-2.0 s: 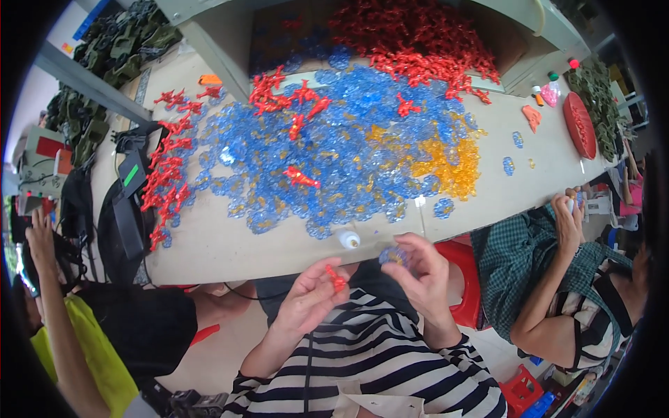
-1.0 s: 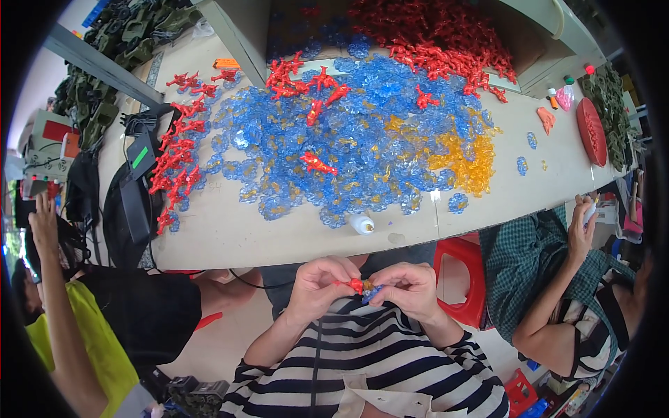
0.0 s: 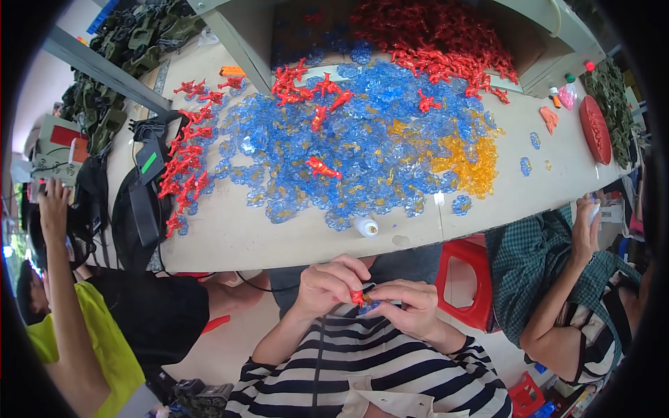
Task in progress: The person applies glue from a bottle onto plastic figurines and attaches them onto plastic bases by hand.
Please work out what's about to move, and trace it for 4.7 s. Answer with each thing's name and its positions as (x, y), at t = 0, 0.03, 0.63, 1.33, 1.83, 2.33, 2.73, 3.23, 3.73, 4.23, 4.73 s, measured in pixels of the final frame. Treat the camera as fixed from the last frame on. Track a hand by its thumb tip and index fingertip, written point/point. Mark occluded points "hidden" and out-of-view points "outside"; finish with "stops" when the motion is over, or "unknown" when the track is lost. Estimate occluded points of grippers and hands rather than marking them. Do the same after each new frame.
red plastic figurine: (358, 298) (357, 297) (357, 296) (350, 298) (364, 294) (358, 295) (284, 274) (215, 222) stops
translucent blue plastic base: (369, 306) (369, 306) (363, 309) (356, 310) (369, 304) (366, 304) (305, 271) (225, 219) stops
white glue bottle with yellow nozzle: (367, 227) (367, 227) (367, 227) (367, 227) (367, 227) (367, 227) (367, 227) (368, 229) (398, 245) (388, 263) (399, 277)
red plastic figurine: (323, 168) (323, 168) (323, 168) (323, 168) (323, 168) (323, 168) (323, 168) (323, 168) (331, 254) (345, 265) (335, 264)
left hand: (358, 307)/(350, 305) (357, 305)/(348, 303) (356, 298)/(348, 297) (347, 300)/(337, 300) (358, 297)/(359, 296) (356, 297)/(356, 295) (289, 271)/(289, 265) (288, 200)/(291, 175) (337, 257)/(339, 243) (346, 269)/(349, 248) (326, 265)/(342, 242)
right hand: (368, 308)/(369, 292) (368, 307)/(369, 292) (365, 310)/(369, 296) (358, 312)/(362, 298) (369, 299)/(371, 290) (364, 298)/(365, 288) (353, 291)/(357, 279) (366, 241)/(376, 217) (383, 253)/(394, 228) (369, 270)/(379, 245) (382, 286)/(392, 260)

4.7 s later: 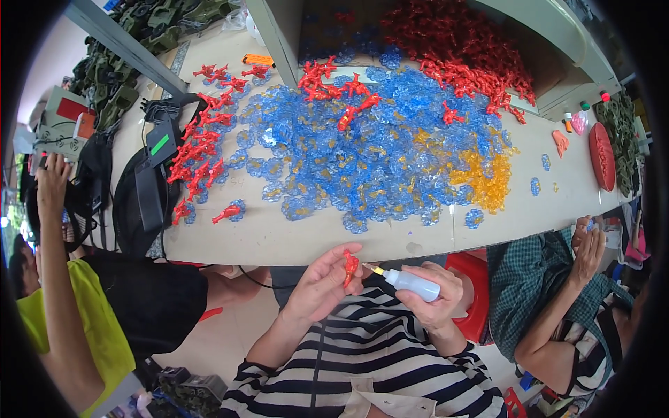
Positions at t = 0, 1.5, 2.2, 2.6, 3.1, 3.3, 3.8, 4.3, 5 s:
white glue bottle with yellow nozzle: (414, 284) (394, 235) stops
red plastic figurine: (350, 266) (353, 267) (380, 273) (380, 276) (369, 281) (372, 284) (375, 287) (375, 289) (378, 295)
translucent blue plastic base: hidden hidden (410, 261) (399, 280) (396, 281) (391, 288) (389, 295) (397, 297) (389, 300)
left hand: (341, 267)/(356, 244) (340, 271)/(353, 252) (365, 277)/(379, 265) (367, 276)/(379, 265) (367, 291)/(364, 276) (370, 293)/(366, 279) (371, 294)/(369, 283) (373, 298)/(367, 288) (376, 300)/(372, 298)
right hand: (393, 292)/(407, 267) (395, 246)/(405, 230) (406, 273)/(418, 250) (389, 290)/(392, 266) (386, 301)/(389, 262) (382, 308)/(387, 271) (381, 307)/(381, 283) (394, 306)/(397, 287) (384, 305)/(387, 291)

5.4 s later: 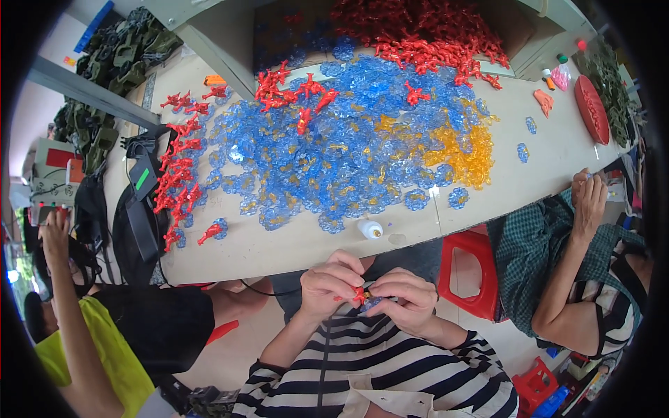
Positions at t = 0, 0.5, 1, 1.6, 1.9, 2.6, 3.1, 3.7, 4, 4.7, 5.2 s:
white glue bottle with yellow nozzle: (370, 229) (370, 229) (370, 229) (370, 229) (379, 231) (390, 239) (393, 267) (378, 280) (383, 283) (383, 280) (382, 233)
red plastic figurine: (359, 296) (358, 303) (351, 303) (233, 235) (227, 238) stops
translucent blue plastic base: (372, 303) (366, 313) (361, 310) (239, 233) stops
red plastic figurine: (303, 120) (303, 120) (303, 120) (303, 120) (303, 120) (347, 246) (327, 263) stops
left hand: (359, 302)/(353, 296) (350, 310)/(351, 303) (349, 308)/(346, 303) (247, 239)/(235, 224) (303, 181)/(294, 167) (325, 248)/(332, 236) (322, 266)/(333, 258) (314, 266)/(324, 253) (316, 266)/(327, 255) stops
right hand: (366, 306)/(372, 291) (363, 317)/(367, 302) (357, 314)/(360, 297) (372, 248)/(388, 220) (378, 241)/(385, 223) (373, 251)/(382, 224) (377, 276)/(386, 249) (366, 288)/(372, 264) (369, 290)/(375, 267) (372, 289)/(377, 266) (379, 242)/(384, 220)

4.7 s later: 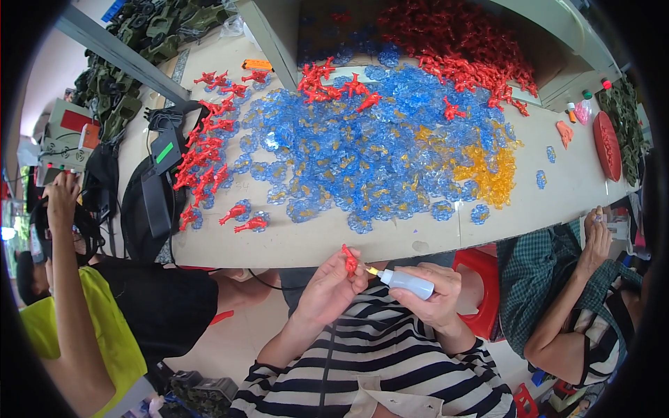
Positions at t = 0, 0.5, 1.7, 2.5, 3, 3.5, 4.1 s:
white glue bottle with yellow nozzle: (408, 283) (409, 238) (398, 229) stops
red plastic figurine: (349, 260) (348, 262) (377, 281) (380, 287) (370, 293) (366, 304) (356, 307)
translucent blue plastic base: (442, 210) (442, 210) (400, 292) (398, 293) (383, 305) (376, 315) (370, 315)
left hand: (337, 258)/(355, 251) (335, 261)/(354, 255) (366, 278)/(381, 274) (373, 286)/(378, 280) (372, 301)/(371, 287) (372, 310)/(371, 300) (361, 316)/(360, 302)
right hand: (391, 292)/(399, 270) (402, 247)/(410, 226) (399, 297)/(395, 275) (396, 293)/(394, 280) (383, 307)/(387, 295) (378, 315)/(385, 302) (368, 311)/(369, 302)

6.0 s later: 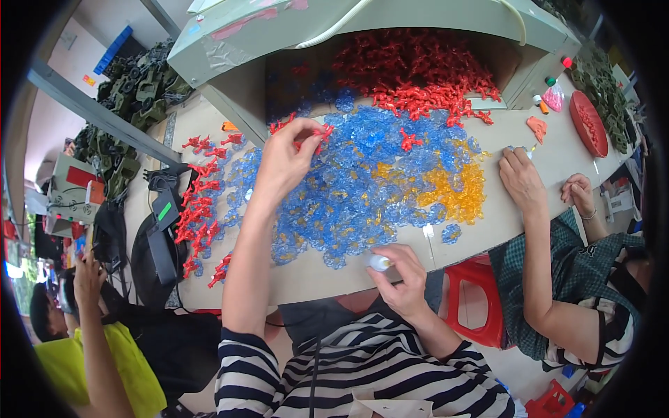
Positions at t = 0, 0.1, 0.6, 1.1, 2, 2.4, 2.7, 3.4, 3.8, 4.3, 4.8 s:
white glue bottle with yellow nozzle: (380, 262) (393, 265) (386, 308) (377, 309) (382, 310) (384, 309) (399, 296) (376, 266) (386, 300) (373, 323) (378, 322)
red plastic figurine: (323, 135) (321, 181) (323, 299) (328, 300) (334, 301) (333, 300) (330, 302) (326, 308) (318, 296) (320, 299) (324, 299)
left hand: (326, 140)/(328, 134) (311, 181)/(312, 173) (313, 301)/(330, 283) (318, 301)/(335, 284) (323, 301)/(341, 278) (321, 300)/(340, 276) (323, 303)/(344, 277) (326, 314)/(328, 282) (321, 304)/(319, 279) (323, 303)/(320, 287) (321, 298)/(323, 290)
right hand: (372, 267)/(376, 252) (384, 272)/(390, 253) (373, 315)/(379, 291) (368, 316)/(372, 294) (371, 317)/(374, 295) (374, 316)/(377, 296) (383, 307)/(387, 284) (375, 273)/(378, 259) (376, 309)/(380, 286) (361, 331)/(362, 309) (365, 330)/(367, 312)

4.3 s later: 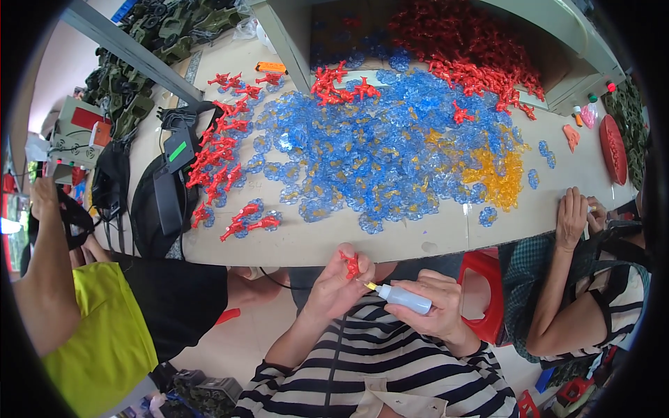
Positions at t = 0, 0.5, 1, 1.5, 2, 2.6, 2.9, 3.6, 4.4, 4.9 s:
white glue bottle with yellow nozzle: (406, 299) (411, 298) (411, 291) (430, 273) (401, 233) stops
red plastic figurine: (351, 266) (355, 267) (354, 265) (356, 260) (351, 265) (357, 268) (363, 269) (380, 276) (373, 280) (379, 281)
translucent blue plastic base: hidden hidden hidden hidden hidden (431, 218) (436, 222) (427, 267) (408, 275) (396, 288)
left hand: (352, 272)/(350, 253) (349, 266)/(353, 257) (354, 270)/(354, 257) (348, 265)/(359, 248) (347, 270)/(356, 256) (348, 272)/(360, 263) (357, 273)/(370, 264) (377, 282)/(383, 269) (373, 286)/(371, 269) (379, 287)/(375, 274)
right hand: (389, 306)/(396, 283) (393, 306)/(400, 286) (394, 300)/(402, 278) (409, 283)/(418, 258) (402, 241)/(409, 223) (442, 230)/(447, 218) (439, 236)/(443, 213) (416, 277)/(419, 247) (400, 289)/(398, 259) (385, 309)/(391, 266)

